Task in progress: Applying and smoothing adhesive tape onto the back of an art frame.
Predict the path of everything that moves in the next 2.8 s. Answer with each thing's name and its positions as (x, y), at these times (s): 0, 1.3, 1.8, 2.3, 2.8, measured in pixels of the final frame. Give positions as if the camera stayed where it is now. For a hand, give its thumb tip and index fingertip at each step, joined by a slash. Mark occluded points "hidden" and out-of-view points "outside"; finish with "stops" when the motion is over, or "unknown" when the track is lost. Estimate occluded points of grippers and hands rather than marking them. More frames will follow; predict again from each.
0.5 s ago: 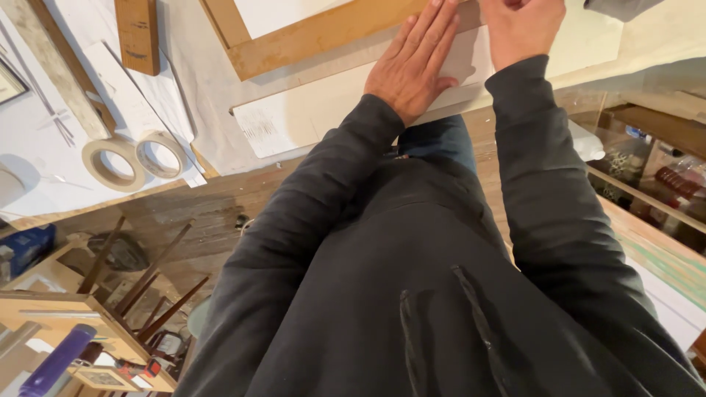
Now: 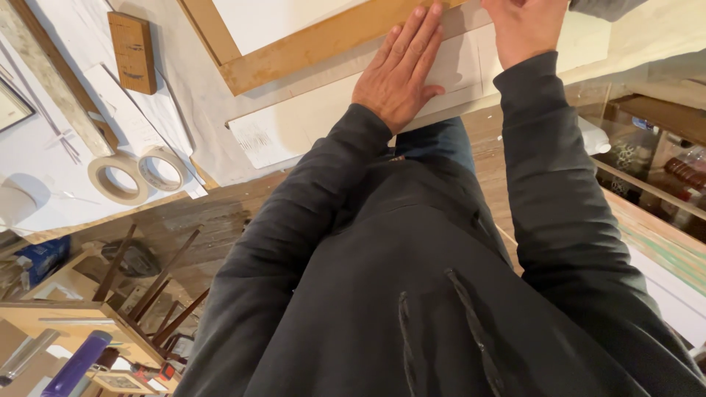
left hand: (442, 94)/(438, 24) (426, 99)/(422, 41) (312, 145)/(302, 150) (257, 103)/(257, 117) (237, 84)/(251, 90)
right hand: outside (464, 14)/outside (406, 36)/outside unknown

